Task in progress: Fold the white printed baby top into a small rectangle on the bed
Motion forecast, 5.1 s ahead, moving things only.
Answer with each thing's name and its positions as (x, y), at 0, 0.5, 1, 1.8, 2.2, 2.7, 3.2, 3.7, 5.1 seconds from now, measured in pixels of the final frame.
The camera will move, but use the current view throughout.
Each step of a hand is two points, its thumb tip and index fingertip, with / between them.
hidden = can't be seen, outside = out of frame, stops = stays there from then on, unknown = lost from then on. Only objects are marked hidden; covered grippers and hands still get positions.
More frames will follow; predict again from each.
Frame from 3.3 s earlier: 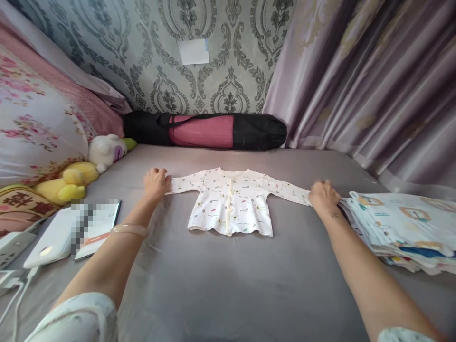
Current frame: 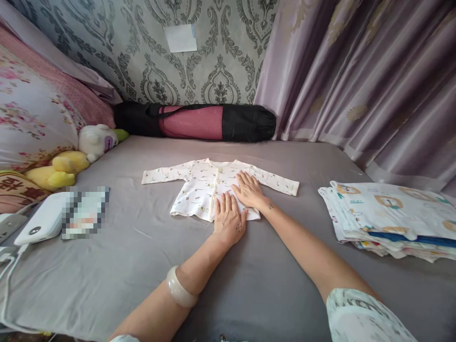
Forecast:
white printed baby top: (217, 187) (216, 187) (214, 188) (208, 190) (208, 190) (219, 190) (220, 190) (221, 190) (223, 186)
left hand: (246, 210)/(234, 196) (255, 217)/(255, 205) (258, 220)/(260, 207) (263, 238)/(271, 229) (186, 205)/(193, 195) (172, 208)/(174, 208) (169, 209)/(180, 193) (170, 211)/(178, 205) (181, 176)/(179, 174)
right hand: (233, 186)/(236, 175) (286, 178)/(289, 176) (275, 170)/(278, 165) (226, 170)/(231, 162) (205, 177)/(210, 167) (194, 186)/(201, 176) (193, 188)/(200, 177) (193, 190)/(195, 179) (182, 205)/(174, 200)

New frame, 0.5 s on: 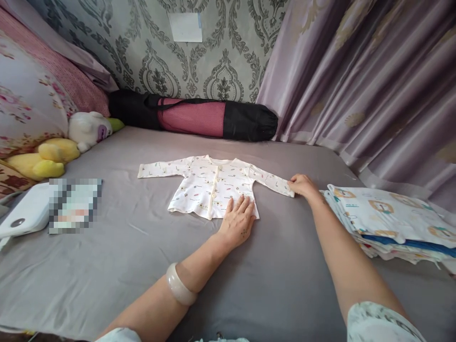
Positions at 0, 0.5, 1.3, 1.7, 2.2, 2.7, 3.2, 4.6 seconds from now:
left hand: (254, 217)/(254, 204) (257, 219)/(259, 207) (262, 237)/(270, 229) (186, 203)/(193, 192) (170, 205)/(172, 204) (167, 205)/(178, 189) (169, 208)/(177, 202) (180, 172)/(177, 169)
right hand: (284, 180)/(287, 178) (274, 171)/(278, 166) (226, 168)/(231, 161) (204, 175)/(210, 164) (193, 183)/(201, 173) (192, 185)/(200, 174) (192, 187)/(194, 176) (181, 202)/(172, 197)

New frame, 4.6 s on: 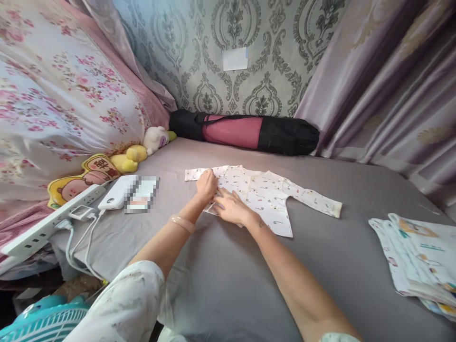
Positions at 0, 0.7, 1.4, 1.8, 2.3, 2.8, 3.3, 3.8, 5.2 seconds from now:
white printed baby top: (254, 195) (247, 196) (247, 196) (248, 197) (249, 195) (248, 192) (248, 197) (247, 196) (244, 194)
left hand: (216, 178)/(215, 176) (229, 200)/(226, 186) (237, 191)/(233, 191) (271, 190)/(277, 186) (290, 195)/(288, 182) (294, 199)/(289, 181) (251, 172)/(251, 170) (247, 174)/(249, 168) (234, 171)/(235, 168)
right hand: (216, 205)/(209, 199) (257, 203)/(261, 192) (283, 197)/(279, 191) (332, 205)/(332, 202) (335, 187)/(343, 190) (306, 166)/(309, 163) (279, 167)/(278, 164) (254, 171)/(250, 173) (262, 180)/(268, 174)

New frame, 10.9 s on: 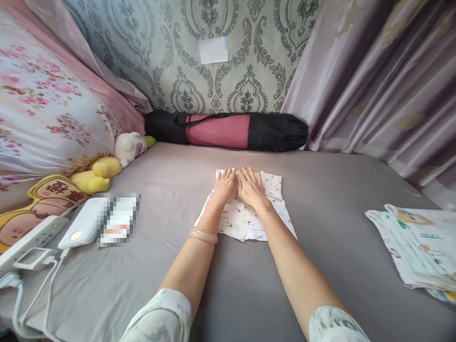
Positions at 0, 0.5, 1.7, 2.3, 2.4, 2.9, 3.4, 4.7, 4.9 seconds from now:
left hand: (236, 180)/(237, 171) (238, 180)/(238, 173) (242, 184)/(244, 177) (239, 180)/(234, 171) (238, 179)/(232, 172) (229, 176)/(221, 170) (229, 174)/(227, 169) (230, 190)/(233, 178) (220, 191)/(216, 176)
right hand: (241, 182)/(239, 171) (241, 183)/(241, 173) (246, 184)/(247, 175) (253, 181)/(258, 173) (254, 181)/(259, 174) (265, 179)/(275, 174) (262, 177)/(265, 170) (265, 188)/(262, 177) (278, 190)/(280, 176)

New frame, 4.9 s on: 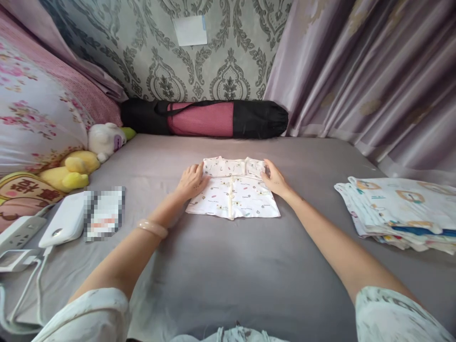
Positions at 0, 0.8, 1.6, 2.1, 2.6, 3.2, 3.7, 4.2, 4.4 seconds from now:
white printed baby top: (232, 188) (233, 189) (233, 189) (236, 173) stops
left hand: (209, 178)/(204, 164) (201, 203)/(201, 192) (195, 200)/(205, 195) (206, 177)/(215, 168) (208, 170)/(216, 159) (208, 163)/(210, 163) (205, 159)/(205, 165) stops
right hand: (263, 173)/(264, 160) (268, 201)/(265, 202) (268, 199)/(260, 199) (264, 172)/(257, 166) (263, 167)/(258, 161) (264, 164)/(263, 166) (267, 165)/(268, 164) stops

